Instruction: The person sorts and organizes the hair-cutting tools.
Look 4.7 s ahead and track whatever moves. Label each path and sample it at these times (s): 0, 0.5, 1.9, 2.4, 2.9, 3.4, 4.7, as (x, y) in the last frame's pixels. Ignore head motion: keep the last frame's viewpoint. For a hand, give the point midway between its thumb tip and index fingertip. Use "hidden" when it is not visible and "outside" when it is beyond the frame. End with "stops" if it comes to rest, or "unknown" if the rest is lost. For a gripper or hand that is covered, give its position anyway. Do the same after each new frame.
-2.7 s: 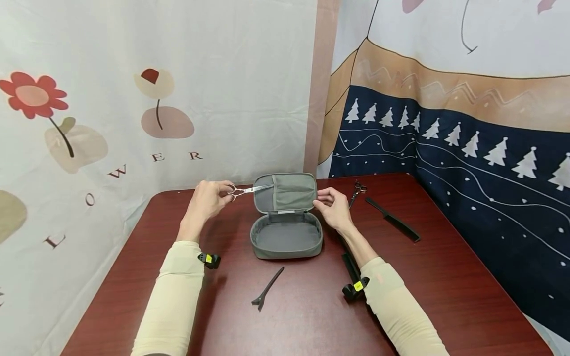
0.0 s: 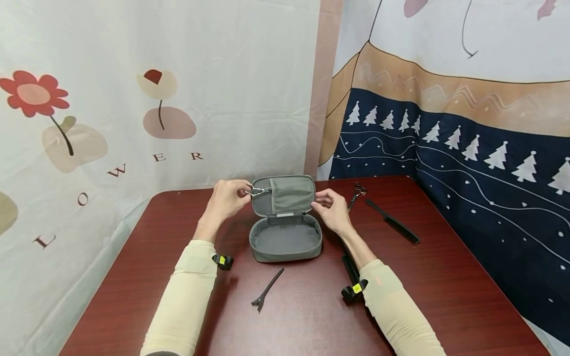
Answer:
right hand: (305, 201) (308, 192) (266, 189) (266, 189) (265, 190) stops

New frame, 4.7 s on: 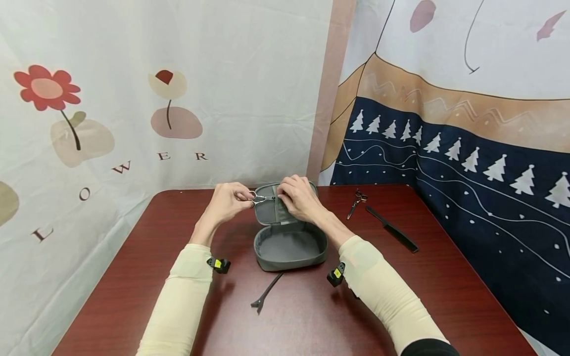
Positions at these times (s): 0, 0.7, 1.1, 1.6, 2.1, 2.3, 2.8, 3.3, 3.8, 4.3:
left hand: (244, 201) (248, 203) (247, 202) (248, 202) (247, 202) (247, 202) (249, 203) (250, 203) (253, 202) (256, 201)

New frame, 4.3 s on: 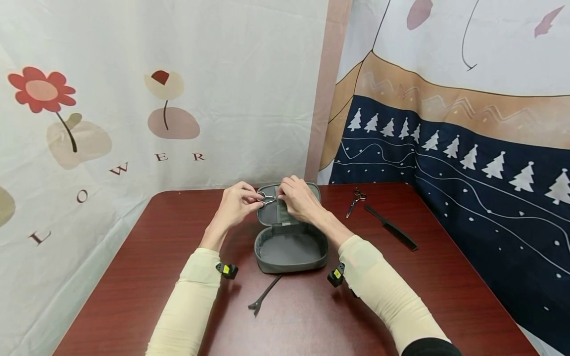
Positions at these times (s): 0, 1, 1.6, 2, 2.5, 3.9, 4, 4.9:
left hand: (254, 202) (264, 200) (266, 199) (264, 199) (250, 196) (250, 203) stops
right hand: (271, 197) (271, 197) (271, 197) (271, 196) (271, 195) (294, 197) (297, 198) (334, 192)

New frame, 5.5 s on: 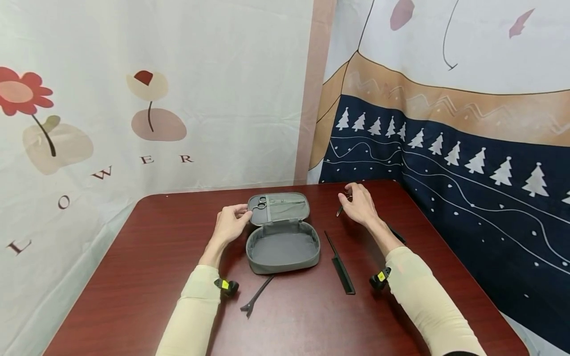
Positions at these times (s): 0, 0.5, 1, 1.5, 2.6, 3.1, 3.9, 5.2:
silver hair-cutting scissors: (343, 205) (343, 205) (343, 205) (338, 210) (341, 209) (340, 193) stops
right hand: (336, 191) (337, 191) (334, 192) (334, 193) (337, 202) (335, 202) (335, 205) (329, 196)

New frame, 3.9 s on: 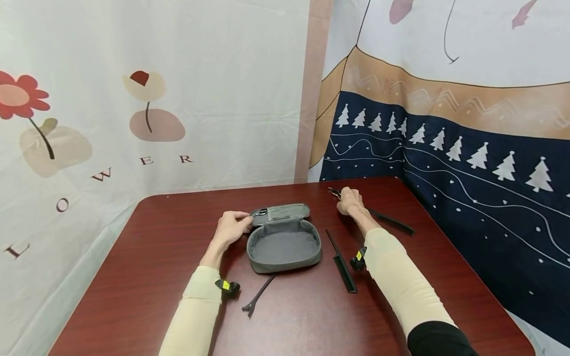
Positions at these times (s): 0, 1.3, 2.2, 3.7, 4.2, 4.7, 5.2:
silver hair-cutting scissors: (338, 195) (334, 191) (291, 203) (283, 193) stops
left hand: (243, 216) (242, 215) (267, 195) (251, 187) (252, 188) (252, 189) (248, 183)
right hand: (336, 203) (330, 194) (288, 207) (290, 193) (288, 197) (287, 203) (288, 202)

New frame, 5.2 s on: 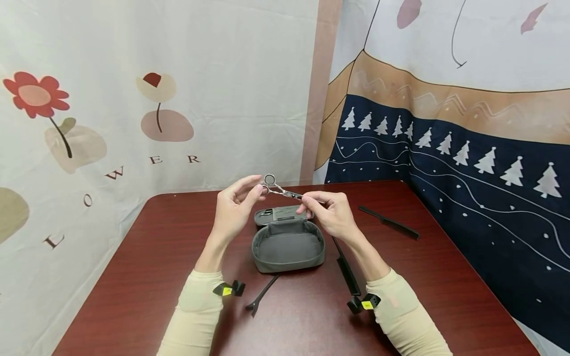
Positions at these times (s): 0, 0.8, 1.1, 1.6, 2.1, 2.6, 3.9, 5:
silver hair-cutting scissors: (289, 195) (290, 199) (290, 202) (288, 206) (288, 206) (287, 208) (263, 202) (260, 208)
left hand: (254, 183) (257, 194) (258, 199) (257, 203) (257, 204) (254, 204) (234, 204) (231, 212)
right hand: (293, 202) (298, 205) (297, 208) (293, 213) (292, 213) (291, 208) (308, 193) (303, 213)

